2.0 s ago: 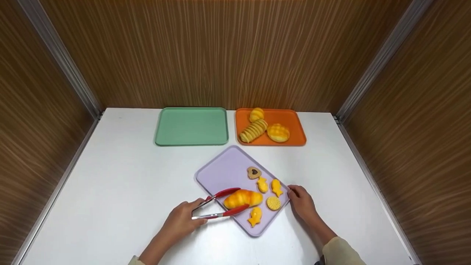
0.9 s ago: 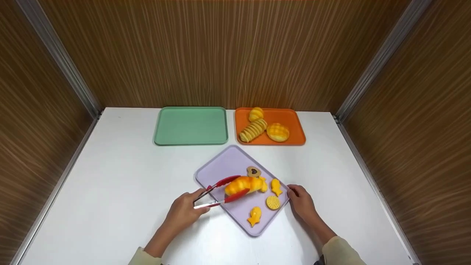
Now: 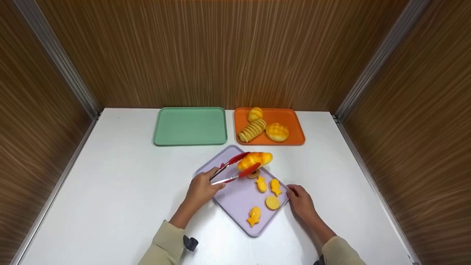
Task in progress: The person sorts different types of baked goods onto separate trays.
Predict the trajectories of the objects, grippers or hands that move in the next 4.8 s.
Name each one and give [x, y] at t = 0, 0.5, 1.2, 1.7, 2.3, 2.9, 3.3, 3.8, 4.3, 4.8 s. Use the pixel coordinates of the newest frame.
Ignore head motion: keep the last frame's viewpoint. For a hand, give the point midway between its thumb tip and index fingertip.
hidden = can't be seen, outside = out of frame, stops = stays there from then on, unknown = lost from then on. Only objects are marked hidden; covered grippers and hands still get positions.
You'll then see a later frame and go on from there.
red-tipped metal tongs: [234, 169] [241, 162] [246, 153] [252, 149] [257, 144] [260, 141] [263, 141] [265, 142] [264, 143] [258, 152]
golden croissant: [254, 160] [259, 153] [260, 144] [264, 141] [270, 137] [274, 137] stops
round crosshatched bun: [277, 132] [277, 132] [277, 132] [278, 130] [281, 126] [281, 124] stops
left hand: [227, 175] [233, 167] [240, 157] [247, 153] [253, 146] [256, 142] [259, 144] [260, 144] [257, 145] [250, 155]

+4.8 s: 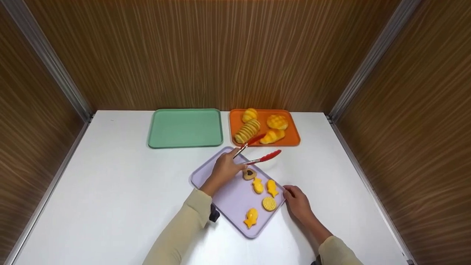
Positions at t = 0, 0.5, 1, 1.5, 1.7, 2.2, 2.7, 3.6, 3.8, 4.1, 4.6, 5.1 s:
red-tipped metal tongs: [255, 151] [244, 164] [234, 176] [231, 179] [228, 179] [229, 180] [231, 179] [213, 165] [209, 162] [205, 157] [201, 147] [202, 146]
heart-shaped jam cookie: [249, 174] [249, 174] [249, 174] [249, 174] [249, 174] [249, 174] [249, 173] [230, 156] [227, 153] [221, 147] [215, 138] [215, 137]
left hand: [247, 155] [236, 168] [225, 180] [222, 183] [220, 183] [220, 181] [223, 180] [205, 170] [202, 167] [198, 162] [196, 152] [197, 151]

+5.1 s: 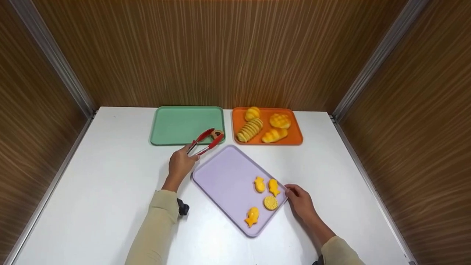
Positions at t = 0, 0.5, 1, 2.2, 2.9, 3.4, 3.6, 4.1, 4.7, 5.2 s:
red-tipped metal tongs: [205, 144] [204, 144] [207, 152] [236, 194] [239, 192] [239, 191] [239, 191] [234, 188] [215, 172] [208, 167]
yellow fish-shaped cookie: [260, 185] [260, 185] [260, 185] [260, 185] [260, 185] [260, 183] [259, 183] [255, 178] [235, 160] [226, 154]
left hand: [199, 148] [198, 149] [200, 158] [226, 197] [229, 194] [230, 194] [230, 194] [226, 191] [209, 179] [203, 175]

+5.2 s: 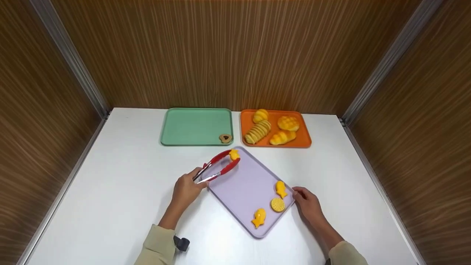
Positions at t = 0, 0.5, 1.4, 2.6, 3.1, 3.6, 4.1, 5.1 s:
red-tipped metal tongs: [216, 167] [211, 161] [201, 143] [216, 152] [227, 166] [241, 182] [252, 187] [257, 186]
yellow fish-shaped cookie: [234, 155] [229, 148] [212, 131] stops
left hand: [210, 175] [205, 168] [197, 148] [210, 158] [219, 173] [232, 184] [243, 187] [249, 185]

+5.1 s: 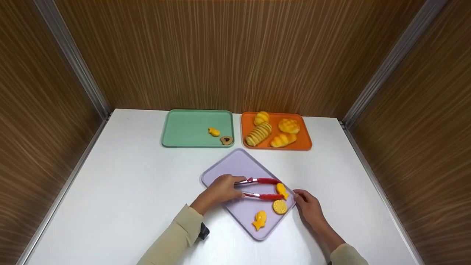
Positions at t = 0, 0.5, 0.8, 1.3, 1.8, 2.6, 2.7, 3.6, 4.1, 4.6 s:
red-tipped metal tongs: [258, 188] [255, 188] [245, 182] [223, 169] [207, 155] [189, 145] [189, 144] [189, 140] [204, 151] [234, 174]
yellow fish-shaped cookie: [282, 191] [280, 189] [270, 181] [247, 162] [226, 145] [202, 133] [202, 131] [198, 129] stops
left hand: [250, 187] [248, 186] [238, 182] [216, 173] [200, 162] [185, 151] [185, 150] [186, 146] [198, 158] [223, 180]

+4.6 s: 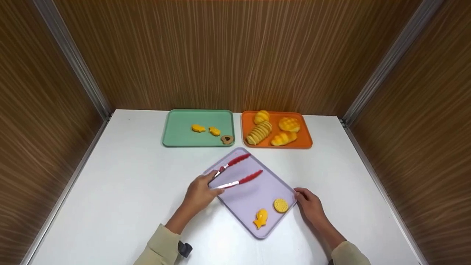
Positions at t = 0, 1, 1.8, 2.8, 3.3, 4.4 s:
red-tipped metal tongs: [235, 173] [258, 207] [258, 198] [258, 195] [256, 194] [222, 168]
round yellow cracker: [280, 205] [280, 205] [280, 205] [279, 195] [278, 192] [241, 159]
left hand: [224, 178] [247, 205] [249, 198] [249, 194] [247, 192] [214, 172]

